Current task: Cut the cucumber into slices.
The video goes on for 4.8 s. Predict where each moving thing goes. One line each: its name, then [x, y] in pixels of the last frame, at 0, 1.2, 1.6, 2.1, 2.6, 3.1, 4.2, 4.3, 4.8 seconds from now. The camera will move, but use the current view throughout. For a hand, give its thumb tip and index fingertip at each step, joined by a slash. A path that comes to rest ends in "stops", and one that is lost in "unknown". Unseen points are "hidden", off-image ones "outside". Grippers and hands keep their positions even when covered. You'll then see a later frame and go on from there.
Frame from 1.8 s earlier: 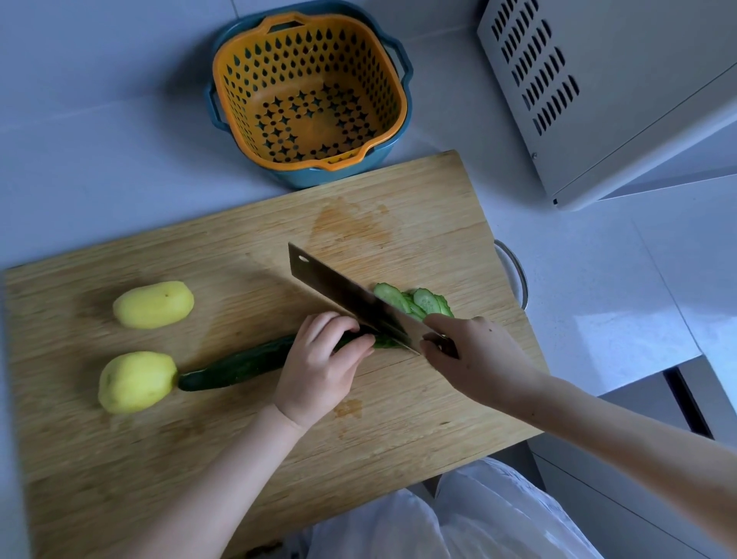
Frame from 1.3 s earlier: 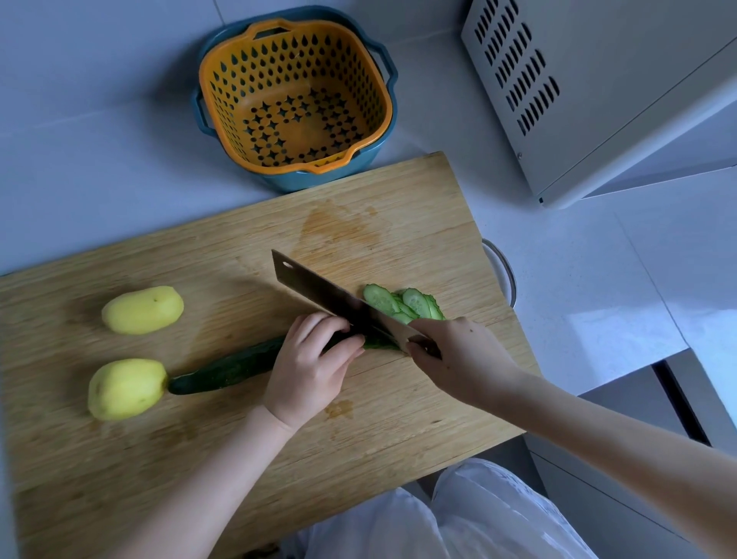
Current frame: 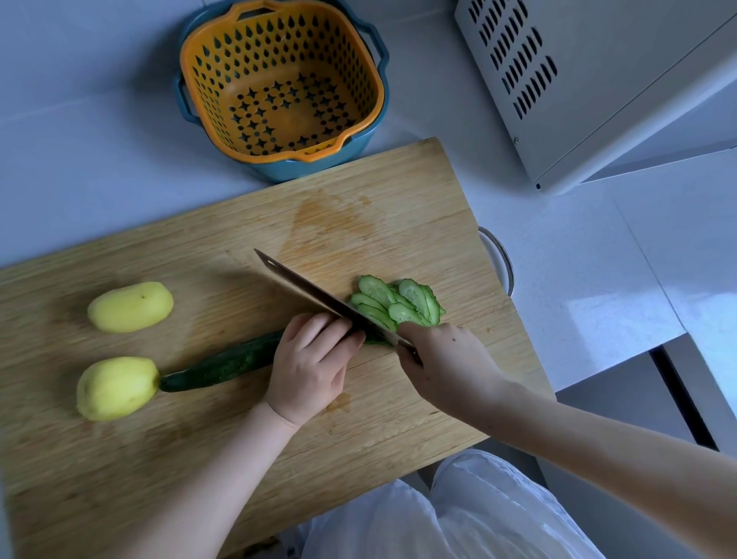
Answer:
steel cleaver with wooden handle: [343, 309] [354, 317] [335, 300] [343, 312] [343, 317] [322, 307] [322, 304] [328, 303] [326, 318]
left hand: [344, 336]/[360, 328] [348, 335]/[357, 327] [348, 334]/[357, 330] [349, 334]/[356, 329] [355, 335]/[349, 331] [353, 335]/[349, 332] [332, 334]/[344, 333] stops
right hand: [400, 337]/[410, 349] [418, 347]/[428, 359] [393, 334]/[407, 354] [408, 342]/[418, 357] [410, 344]/[427, 358] [380, 332]/[391, 343] [381, 334]/[394, 345] [391, 335]/[406, 349] [394, 339]/[405, 354]

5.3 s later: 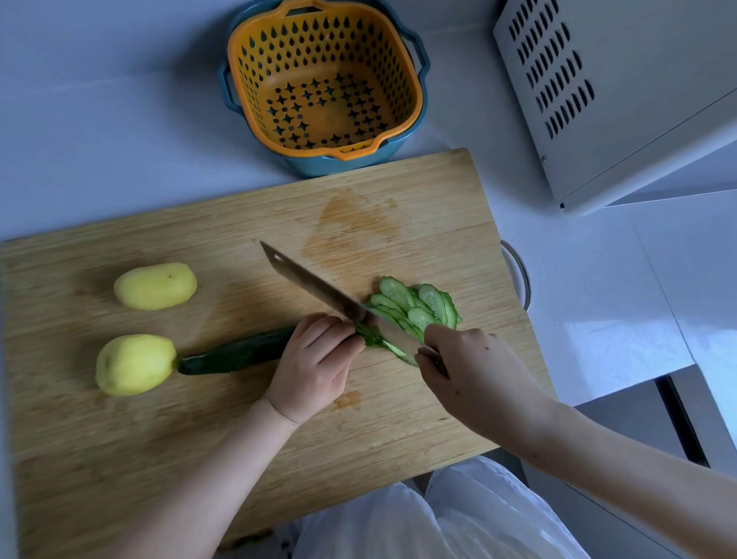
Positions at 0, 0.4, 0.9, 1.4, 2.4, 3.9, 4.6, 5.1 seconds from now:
steel cleaver with wooden handle: [354, 310] [341, 315] [365, 277] [383, 271] [404, 294] [392, 375] [548, 240] [486, 252]
long dark green cucumber: [274, 345] [272, 345] [275, 348] [279, 355] [287, 382] stops
pile of cucumber slices: [413, 308] [413, 308] [414, 318] [416, 340] [416, 340] [438, 307] [427, 327] [419, 326]
left hand: [353, 335]/[358, 334] [354, 337]/[357, 338] [354, 339]/[357, 339] [373, 331]/[363, 326] [363, 313]/[356, 311] [433, 321]/[426, 312] [388, 312]/[386, 304] [384, 303]/[396, 291]
right hand: [419, 344]/[440, 362] [404, 341]/[415, 355] [415, 328]/[431, 346] [438, 328]/[460, 345] [466, 356]/[483, 371] [505, 370]/[492, 378] [621, 303]/[638, 311] [556, 314]/[571, 311]

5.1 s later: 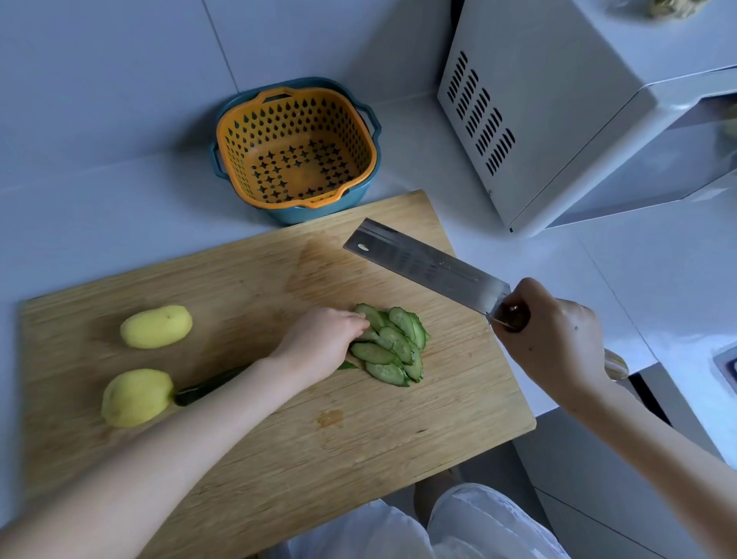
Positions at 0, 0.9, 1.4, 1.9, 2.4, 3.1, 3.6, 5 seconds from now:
steel cleaver with wooden handle: [438, 272] [332, 348] [338, 350] [327, 347] [321, 347] [320, 345] [314, 343] [312, 346]
long dark green cucumber: [230, 378] [238, 376] [242, 368] [240, 366] [239, 368] [240, 368] [242, 369] [236, 375]
pile of cucumber slices: [389, 343] [377, 331] stops
left hand: [358, 326]/[369, 315] [331, 363]/[328, 355] [329, 357]/[331, 352] [328, 357]/[329, 356] [328, 360]/[328, 357] [328, 361]/[329, 360] [325, 360]/[327, 360] [312, 360]/[317, 356]
right hand: [504, 321]/[513, 315] [386, 371]/[410, 393] [402, 389]/[424, 402] [391, 381]/[407, 393] [386, 381]/[404, 392] [385, 381]/[404, 390] [366, 373]/[379, 385] [379, 385]/[393, 390]

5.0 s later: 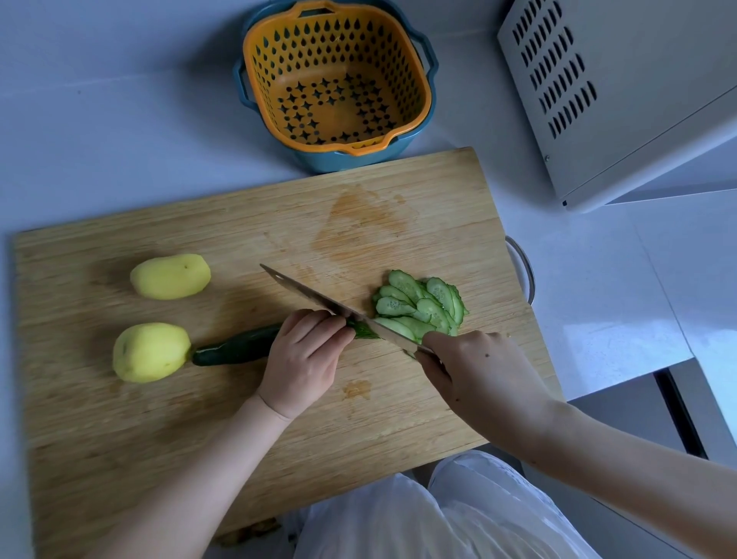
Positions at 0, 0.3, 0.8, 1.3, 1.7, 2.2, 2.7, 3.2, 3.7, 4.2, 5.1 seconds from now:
steel cleaver with wooden handle: [351, 315] [343, 311] [348, 313] [335, 299] [338, 311] [344, 286] [382, 264] [365, 315] [367, 348] [386, 334] [417, 279]
long dark green cucumber: [269, 341] [269, 342] [268, 341] [268, 341] [267, 340] [265, 343] [268, 343] [324, 348] stops
pile of cucumber slices: [420, 305] [420, 305] [420, 305] [420, 305] [420, 305] [420, 305] [427, 327] [431, 308] [431, 305] [428, 291] [422, 329]
left hand: [343, 327]/[350, 324] [341, 329]/[349, 328] [339, 328]/[346, 329] [338, 328]/[347, 329] [339, 328]/[346, 329] [338, 331]/[347, 332] [331, 336]/[349, 331] [349, 354]/[342, 344] [424, 315]/[419, 300] [429, 300]/[427, 285] [344, 309]/[339, 312]
right hand: [422, 363]/[443, 371] [400, 336]/[417, 356] [414, 358]/[437, 370] [388, 328]/[405, 341] [401, 340]/[422, 354] [394, 329]/[411, 346] [433, 320]/[456, 344] [448, 368]/[463, 355] [464, 373]/[469, 363] [492, 369]/[494, 361] [482, 330]/[511, 359]

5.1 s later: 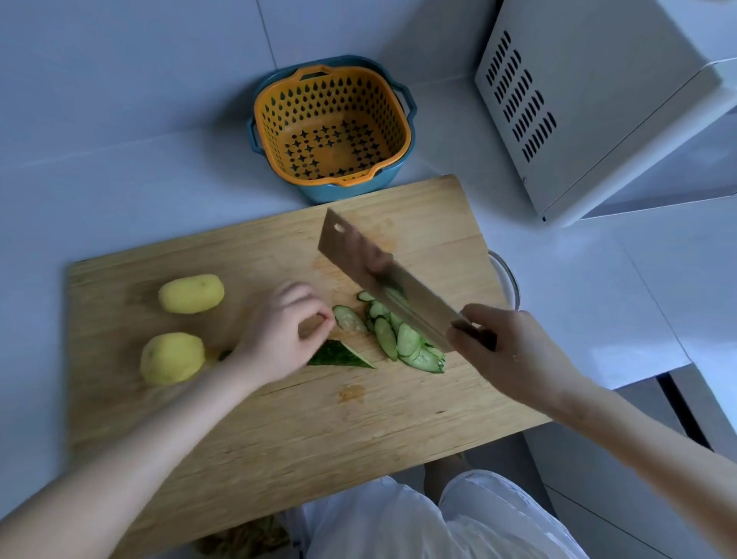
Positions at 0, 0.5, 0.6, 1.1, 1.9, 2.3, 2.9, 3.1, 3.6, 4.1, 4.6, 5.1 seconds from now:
steel cleaver with wooden handle: [391, 285] [345, 334] [345, 333] [345, 332] [340, 327] [348, 334] [340, 328] [341, 331] [337, 323] [328, 328] [332, 331] [327, 323]
long dark green cucumber: [317, 353] [275, 350] stops
left hand: [335, 315]/[331, 319] [342, 352]/[347, 346] stops
right hand: [451, 328]/[476, 352] [405, 378]/[425, 394] [409, 377]/[428, 396] [410, 381]/[427, 398] [398, 370]/[414, 384] [410, 377]/[427, 391] [398, 369]/[414, 381] [402, 377]/[419, 387] [392, 359]/[410, 377] [379, 360]/[392, 374] [392, 376]/[410, 386] [381, 355]/[397, 370]

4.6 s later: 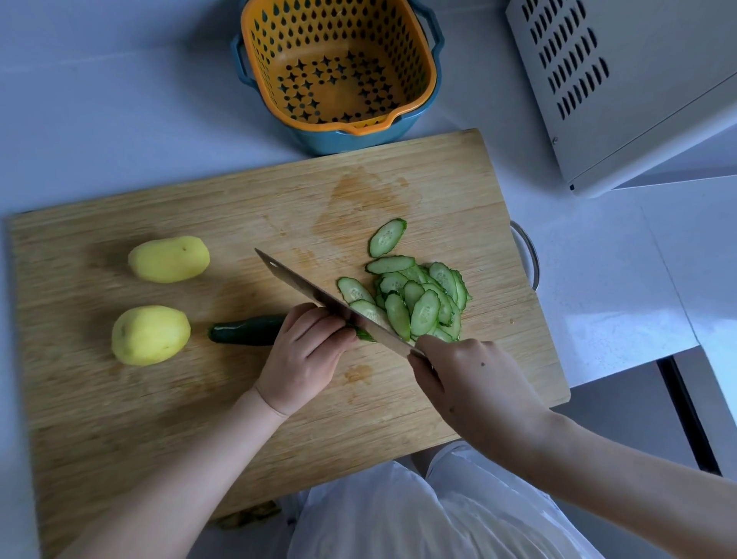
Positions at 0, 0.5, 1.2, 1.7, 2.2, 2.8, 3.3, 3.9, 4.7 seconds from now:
steel cleaver with wooden handle: [344, 311] [337, 301] [330, 301] [336, 309] [333, 304] [333, 312] [323, 304] stops
long dark green cucumber: [274, 330] [274, 329] [274, 329] [274, 329] [257, 332] stops
left hand: [355, 330]/[351, 326] [354, 328]/[355, 326] [350, 327]/[350, 325] [347, 328]/[350, 327] [327, 327]/[337, 326] [333, 329]/[336, 326] [326, 326]/[336, 325] [327, 327]/[332, 329] [331, 328]/[329, 329]
right hand: [412, 363]/[436, 377] [398, 338]/[417, 356] [393, 342]/[411, 356] [406, 359]/[426, 369] [392, 338]/[413, 359] [403, 367]/[423, 372] [381, 336]/[402, 353] [382, 338]/[402, 358] [395, 357]/[414, 366]

